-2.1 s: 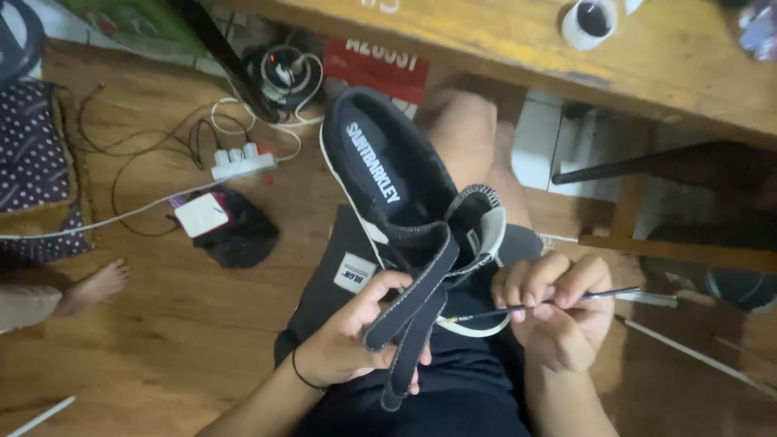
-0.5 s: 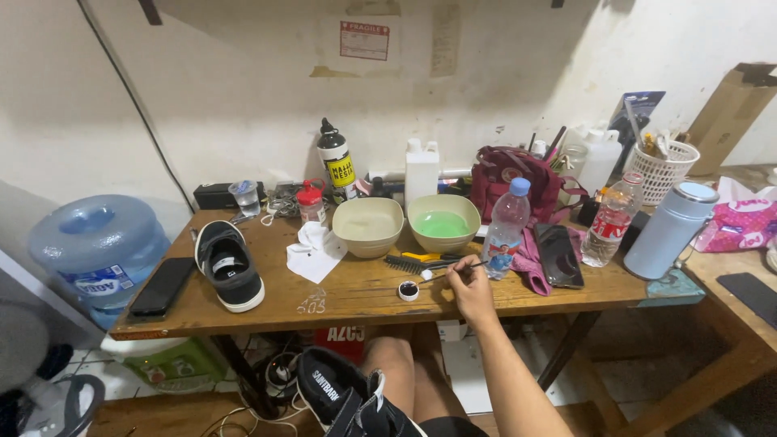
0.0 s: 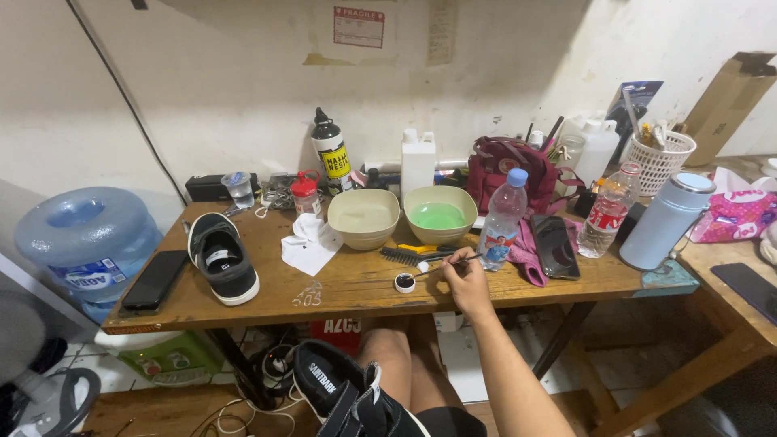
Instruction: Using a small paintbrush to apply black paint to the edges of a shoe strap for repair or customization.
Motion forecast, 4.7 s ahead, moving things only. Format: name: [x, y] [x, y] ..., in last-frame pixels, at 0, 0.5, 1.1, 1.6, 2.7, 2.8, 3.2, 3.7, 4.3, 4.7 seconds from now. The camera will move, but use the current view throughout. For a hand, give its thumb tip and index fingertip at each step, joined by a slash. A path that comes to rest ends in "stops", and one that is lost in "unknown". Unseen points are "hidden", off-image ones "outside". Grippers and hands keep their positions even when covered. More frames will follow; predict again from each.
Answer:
black sneaker with velcro straps: hidden outside [357, 416] [350, 401] stops
thin paintbrush: [449, 265] [469, 277] [448, 421] outside outside outside outside outside outside outside
right hand: [442, 262]/[452, 262] [458, 272]/[469, 278] [457, 406]/[461, 408] outside/[448, 435] outside outside outside outside outside outside

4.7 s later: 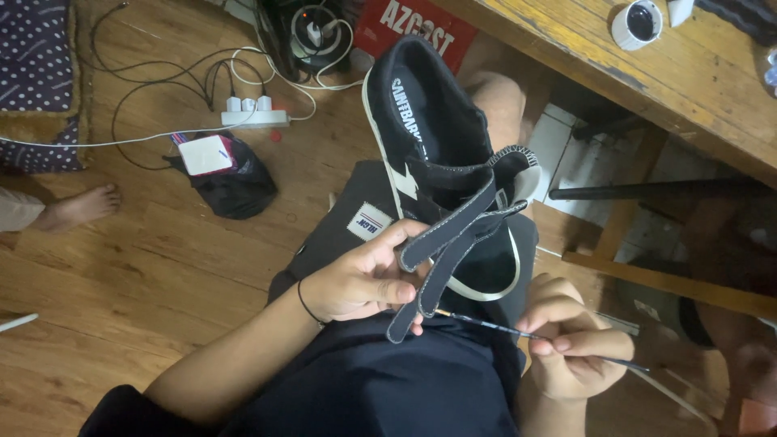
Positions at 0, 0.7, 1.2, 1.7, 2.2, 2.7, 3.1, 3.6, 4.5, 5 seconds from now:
thin paintbrush: [538, 339] [543, 322] [549, 327] [550, 317] [562, 305] [559, 311] [560, 294] outside [776, 57] outside
right hand: [535, 342]/[565, 348] [546, 329]/[575, 335] [552, 331]/[581, 334] [552, 315]/[579, 319] [565, 304]/[591, 310] [562, 302]/[586, 307] [568, 288]/[589, 298] outside outside outside

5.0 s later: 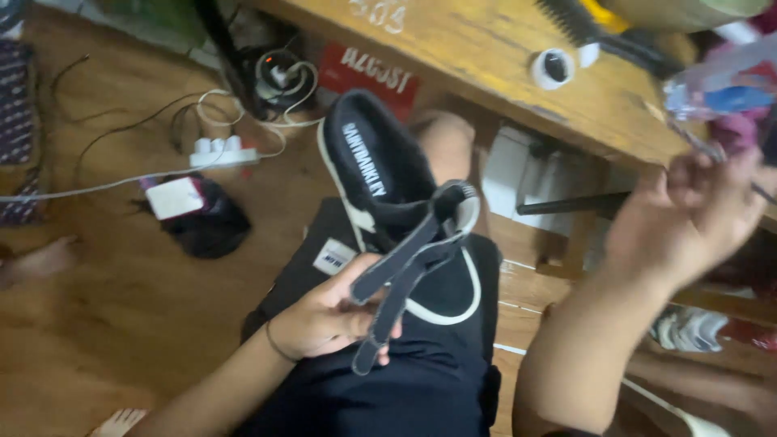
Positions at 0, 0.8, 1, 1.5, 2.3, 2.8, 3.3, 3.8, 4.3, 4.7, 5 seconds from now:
thin paintbrush: [714, 154] [509, 320] [507, 317] [501, 326] [496, 321] [501, 311] [499, 315] [499, 306] [502, 307] [493, 308] [492, 307]
right hand: [737, 158]/[723, 182] [522, 319]/[535, 318] [517, 316]/[532, 315] [513, 321]/[532, 319] [508, 316]/[528, 316] [518, 310]/[535, 311] [511, 311]/[531, 311] [511, 300]/[529, 303] [514, 305]/[530, 304] [505, 304]/[520, 304] [504, 305]/[520, 305]

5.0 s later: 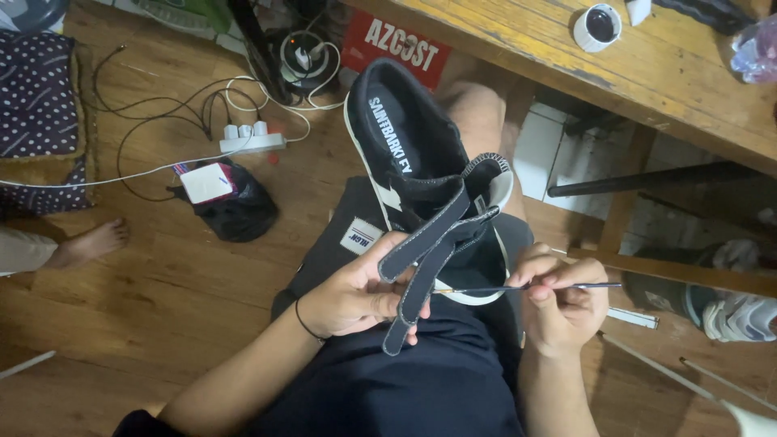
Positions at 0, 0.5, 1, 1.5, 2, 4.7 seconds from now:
left hand: [403, 305]/[429, 250] [403, 304]/[428, 248] [396, 306]/[421, 243] [399, 309]/[422, 250] [399, 308]/[421, 246] [384, 300]/[398, 267]
right hand: [539, 285]/[556, 286] [546, 288]/[563, 290] [538, 290]/[556, 289] [546, 283]/[562, 283] [531, 294]/[550, 292] outside

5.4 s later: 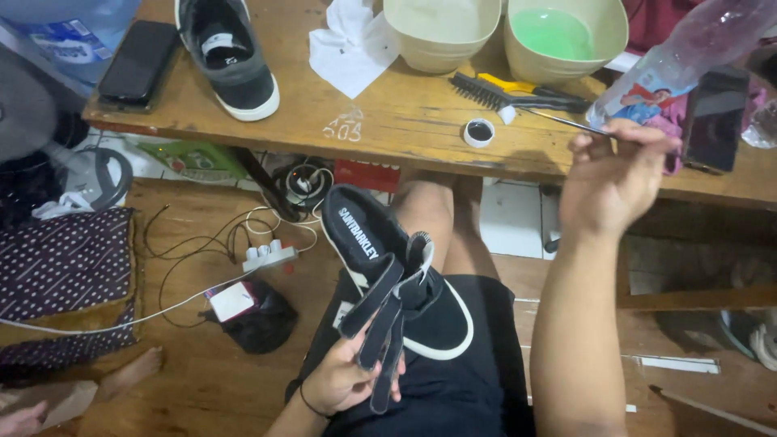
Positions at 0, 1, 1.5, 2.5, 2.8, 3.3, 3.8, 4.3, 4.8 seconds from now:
thin paintbrush: [589, 129] [550, 125] [549, 122] [528, 339] [494, 342] [474, 325] stops
left hand: [380, 369]/[393, 309] [385, 371]/[400, 355] [384, 371]/[397, 367] [386, 373]/[403, 351] [383, 369]/[391, 358] [382, 371]/[384, 365] stops
right hand: [668, 145]/[626, 139] [536, 122]/[547, 124] [538, 118]/[551, 122] [534, 342]/[549, 335] [487, 348]/[504, 339] [467, 333]/[491, 317] [466, 330]/[490, 313] [459, 330]/[484, 316] [459, 335]/[484, 324]

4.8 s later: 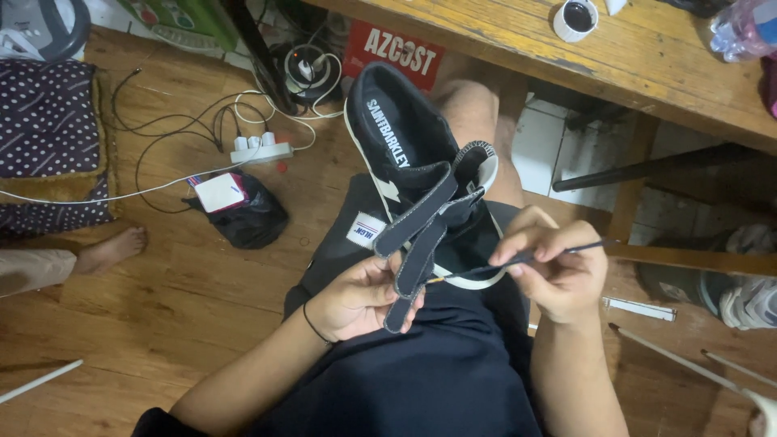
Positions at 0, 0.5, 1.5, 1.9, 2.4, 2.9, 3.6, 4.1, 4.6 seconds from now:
thin paintbrush: [520, 261] [515, 267] [511, 273] [514, 281] [513, 278] [518, 276] [717, 191] [689, 26] [698, 17]
right hand: [503, 272]/[539, 264] [499, 277]/[534, 275] [499, 278]/[533, 276] [496, 284]/[530, 285] [500, 281]/[534, 283] [499, 282]/[532, 289] [669, 170]/[724, 185] [679, 19]/[704, 24] [687, 11]/[731, 12]

